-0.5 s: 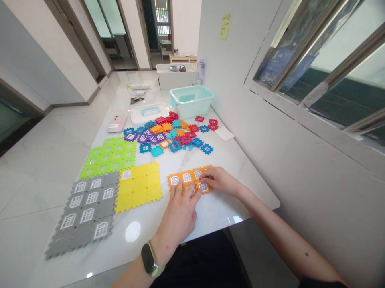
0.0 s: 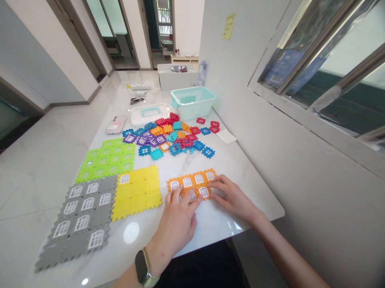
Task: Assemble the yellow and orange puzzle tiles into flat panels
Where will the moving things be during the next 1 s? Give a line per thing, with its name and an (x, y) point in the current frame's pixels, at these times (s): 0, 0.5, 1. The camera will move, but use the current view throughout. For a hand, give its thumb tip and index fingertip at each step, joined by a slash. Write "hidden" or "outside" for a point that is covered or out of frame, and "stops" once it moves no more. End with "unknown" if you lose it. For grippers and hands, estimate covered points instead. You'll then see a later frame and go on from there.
left hand: (190, 213)/(204, 197) (196, 214)/(204, 193) (198, 200)/(202, 194)
right hand: (212, 194)/(207, 189) (210, 197)/(200, 189) (207, 188)/(196, 185)

